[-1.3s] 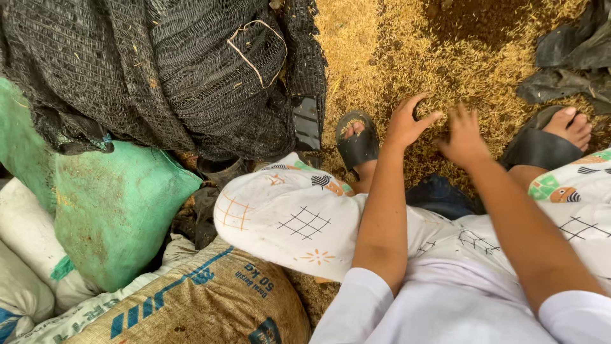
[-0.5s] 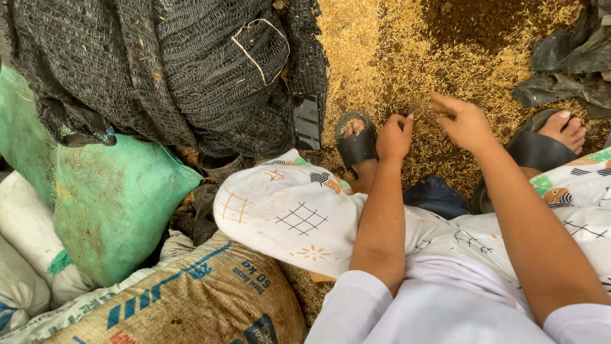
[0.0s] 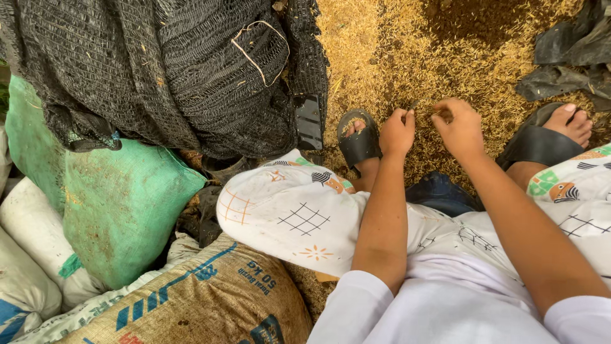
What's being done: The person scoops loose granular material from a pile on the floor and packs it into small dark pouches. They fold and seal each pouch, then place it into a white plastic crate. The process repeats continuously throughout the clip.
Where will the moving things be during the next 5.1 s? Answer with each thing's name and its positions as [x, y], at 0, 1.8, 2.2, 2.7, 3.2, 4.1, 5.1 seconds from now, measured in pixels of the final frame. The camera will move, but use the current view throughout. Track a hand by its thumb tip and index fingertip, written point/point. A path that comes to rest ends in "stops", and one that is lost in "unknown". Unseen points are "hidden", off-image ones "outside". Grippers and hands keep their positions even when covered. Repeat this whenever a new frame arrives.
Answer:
small dark plastic pouch: [424, 117] outside outside outside hidden hidden hidden
small dark plastic pouch: hidden hidden hidden hidden hidden [439, 72] [423, 77]
left hand: [411, 112]/[408, 119] [402, 51]/[415, 38] [421, 75]/[426, 64] [423, 103]/[425, 93] [409, 93]/[408, 82] [414, 70]/[421, 68] [402, 78]/[408, 76]
right hand: [431, 121]/[435, 109] outside outside outside outside [485, 61]/[485, 43] [438, 96]/[443, 69]

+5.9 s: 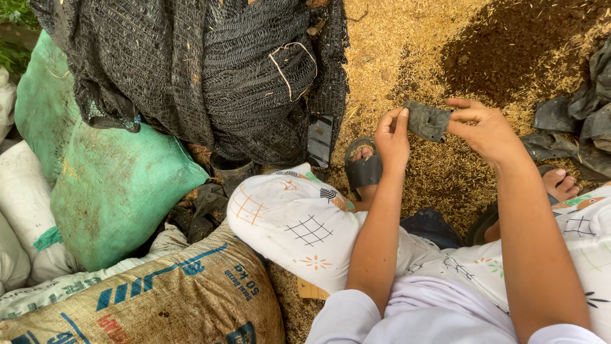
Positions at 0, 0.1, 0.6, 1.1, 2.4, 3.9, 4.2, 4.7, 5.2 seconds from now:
small dark plastic pouch: [427, 120] [428, 119] [434, 103] [437, 118] [436, 121] [362, 93] [355, 93] [365, 95] [358, 109]
left hand: [404, 113]/[406, 110] [405, 112]/[406, 110] [399, 113]/[404, 110] [413, 114]/[417, 110] [407, 117]/[413, 118] [353, 106]/[347, 98] [347, 106]/[340, 100] [358, 107]/[352, 99] [348, 120]/[341, 110]
right hand: [445, 126]/[442, 122] [440, 128]/[439, 119] [461, 102]/[472, 95] [452, 128]/[446, 116] [459, 112]/[463, 102] [388, 130]/[389, 88] [380, 136]/[376, 118] [409, 106]/[417, 82] [390, 114]/[394, 92]

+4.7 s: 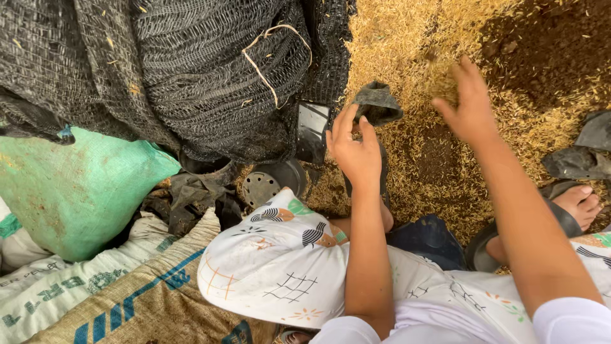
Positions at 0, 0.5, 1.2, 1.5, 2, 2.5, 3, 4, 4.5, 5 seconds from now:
small dark plastic pouch: [376, 103] [364, 117] [362, 121] [372, 128] [407, 140] [437, 153] [444, 152] [449, 155] [451, 152] [424, 145]
left hand: [365, 119]/[357, 105] [351, 132]/[343, 116] [350, 135]/[342, 118] [359, 141]/[352, 124] [397, 149]/[394, 127] [440, 164]/[439, 140] [440, 163]/[439, 136] [443, 169]/[446, 139] [447, 169]/[446, 138] [420, 156]/[410, 128]
right hand: [430, 104]/[446, 72] [404, 109]/[412, 78] [413, 155]/[422, 112] [400, 163]/[406, 123] [435, 132]/[441, 124] [464, 128]/[467, 119] [453, 144]/[456, 139] [452, 154]/[454, 139] [447, 152]/[452, 135] [459, 162]/[487, 136]

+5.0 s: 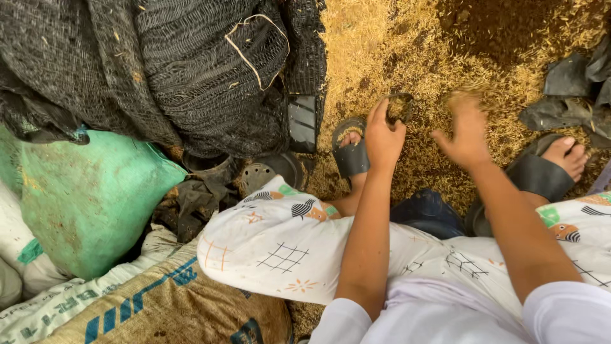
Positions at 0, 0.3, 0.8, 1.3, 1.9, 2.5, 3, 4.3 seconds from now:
small dark plastic pouch: [399, 108] [385, 96] [379, 100] [406, 102] [408, 117] [408, 114] [407, 115] [409, 97]
left hand: [397, 120]/[383, 96] [386, 108]/[369, 87] [378, 116]/[367, 98] [399, 112]/[395, 91] [410, 123]/[403, 103] [407, 115]/[393, 98] [410, 117]/[403, 102] [414, 97]/[402, 84]
right hand: [437, 122]/[457, 92] [475, 113]/[510, 96] [396, 130]/[395, 106] [448, 89]/[449, 88] [417, 112]/[410, 107] [455, 110]/[459, 96] [483, 112]/[481, 107] [475, 95]/[521, 53]

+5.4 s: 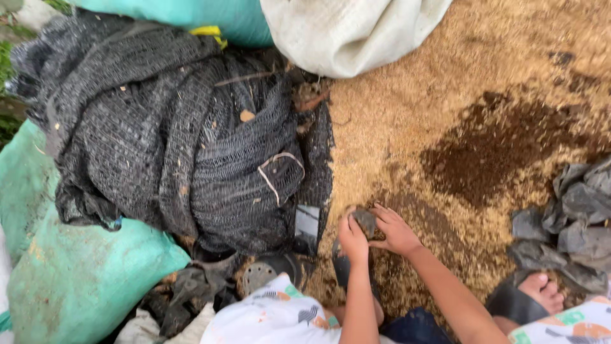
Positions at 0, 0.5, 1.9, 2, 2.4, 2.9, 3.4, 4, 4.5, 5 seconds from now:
small dark plastic pouch: [364, 222] [388, 241] [408, 257] [405, 256] [406, 253] [410, 253] [411, 252] [413, 260] [408, 257] [408, 267]
left hand: [350, 216]/[353, 208] [374, 232]/[378, 225] [401, 256]/[399, 256] [402, 257]/[399, 256] [395, 254]/[392, 260] [402, 259]/[398, 264] [400, 251]/[397, 249] [411, 256]/[406, 259] [402, 255]/[396, 262] [403, 259]/[398, 263]
right hand: [370, 249]/[369, 219] [408, 294]/[397, 283] [410, 289]/[406, 265] [411, 287]/[407, 265] [423, 294]/[413, 268] [418, 288]/[405, 264] [420, 288]/[433, 267] [412, 297]/[414, 267] [419, 303]/[410, 272] [414, 298]/[408, 279]

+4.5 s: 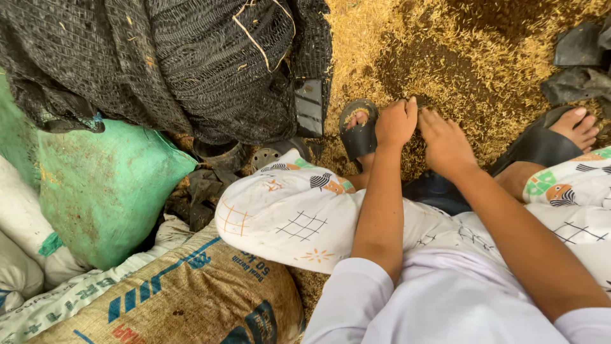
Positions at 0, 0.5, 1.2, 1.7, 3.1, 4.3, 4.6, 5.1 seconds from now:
small dark plastic pouch: [421, 105] [421, 117] [424, 109] [427, 106] [345, 79] [434, 106] [436, 105] [442, 107]
left hand: [414, 104]/[407, 115] [415, 109]/[410, 116] [425, 102]/[412, 110] [420, 106]/[412, 112] [328, 85]/[327, 74] [426, 103]/[423, 97] [424, 101]/[420, 101] [434, 110]/[439, 97]
right hand: [434, 147]/[423, 118] [428, 147]/[421, 130] [433, 139]/[431, 108] [424, 141]/[419, 120] [384, 151]/[373, 133] [451, 80]/[442, 82] [451, 91]/[445, 86] [452, 104]/[455, 97]

